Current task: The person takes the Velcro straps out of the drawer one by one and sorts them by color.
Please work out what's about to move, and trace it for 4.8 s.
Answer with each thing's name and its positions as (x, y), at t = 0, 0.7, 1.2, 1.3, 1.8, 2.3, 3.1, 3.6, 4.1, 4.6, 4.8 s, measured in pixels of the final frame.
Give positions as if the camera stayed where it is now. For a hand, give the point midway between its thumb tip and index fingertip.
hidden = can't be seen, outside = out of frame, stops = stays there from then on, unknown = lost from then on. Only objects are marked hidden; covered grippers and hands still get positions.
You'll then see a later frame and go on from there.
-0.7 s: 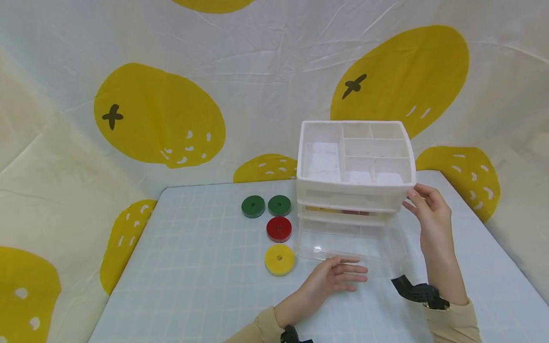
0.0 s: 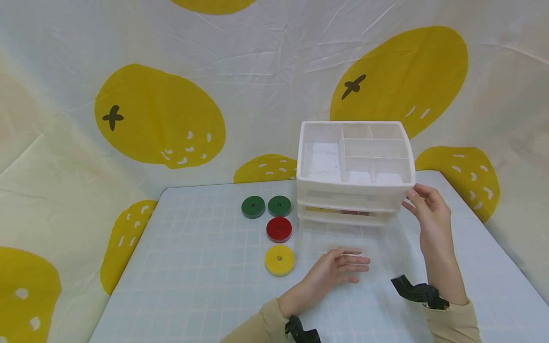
clear plastic drawer: (351, 241) (348, 229) (347, 222) (347, 220) (347, 215) stops
left hand: (357, 252) (355, 237) (353, 228) (352, 226) (352, 220) (352, 218) (351, 229) (347, 233) (345, 230) stops

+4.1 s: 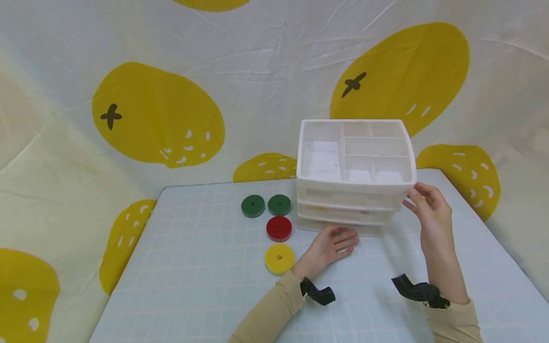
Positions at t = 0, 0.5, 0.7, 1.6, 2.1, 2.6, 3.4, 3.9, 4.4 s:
clear plastic drawer: (343, 228) (344, 228) (344, 229) (345, 240) (346, 247) (347, 252) (347, 254) stops
left hand: (346, 229) (342, 227) (342, 228) (344, 248) (345, 260) (348, 267) (347, 272) (345, 277) (351, 279)

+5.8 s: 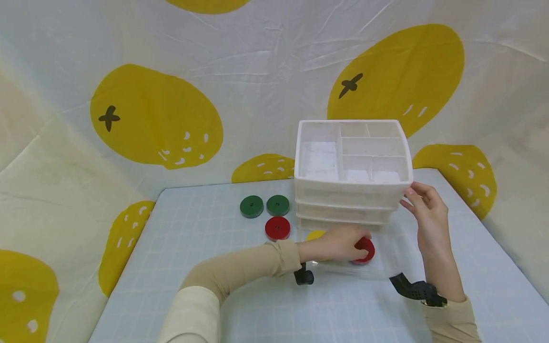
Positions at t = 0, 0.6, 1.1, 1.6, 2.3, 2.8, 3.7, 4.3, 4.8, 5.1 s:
red Velcro strap roll: (360, 250) (361, 249) (362, 250) (361, 250) (357, 251) (351, 246) (331, 243) (301, 242) (271, 236) (257, 234)
left hand: (370, 250) (370, 257) (371, 260) (368, 261) (363, 260) (358, 256) (337, 252) (308, 250) (277, 242) (262, 239)

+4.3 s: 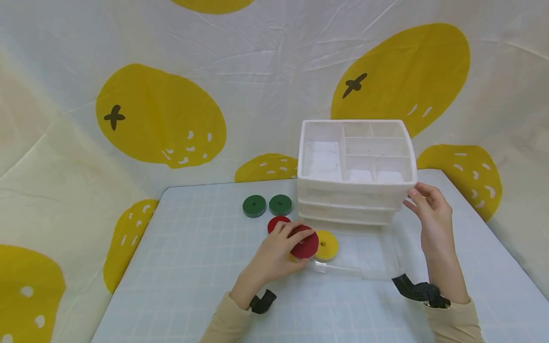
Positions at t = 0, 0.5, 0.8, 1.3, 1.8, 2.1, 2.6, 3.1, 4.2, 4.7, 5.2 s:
red Velcro strap roll: (304, 242) (274, 235) (259, 233) (253, 232) stops
left hand: (310, 250) (280, 242) (265, 239) (257, 236) (257, 233) (257, 233) (257, 233) (257, 232) (291, 230) (313, 236) (327, 246)

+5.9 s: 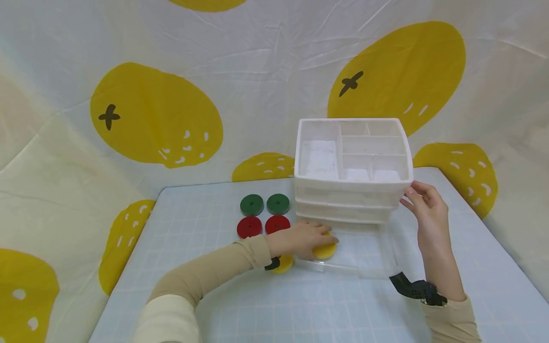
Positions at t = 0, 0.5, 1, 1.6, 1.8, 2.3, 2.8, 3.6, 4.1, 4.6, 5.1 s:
yellow Velcro strap roll: (323, 246) (323, 246) (324, 245) (322, 243) (321, 242) (312, 240) (299, 240) (265, 247) (249, 253) (245, 255) (244, 255)
left hand: (329, 254) (329, 254) (330, 253) (329, 251) (328, 250) (320, 247) (306, 245) (272, 251) (255, 255) (250, 258) (249, 258)

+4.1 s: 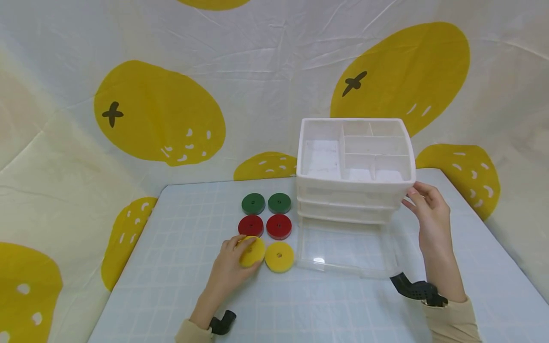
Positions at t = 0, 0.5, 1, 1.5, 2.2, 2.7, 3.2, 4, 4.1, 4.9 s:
left hand: (257, 254) (251, 256) (250, 257) (254, 255) (290, 269) (322, 286) (336, 287) (345, 276) (345, 275) (347, 270)

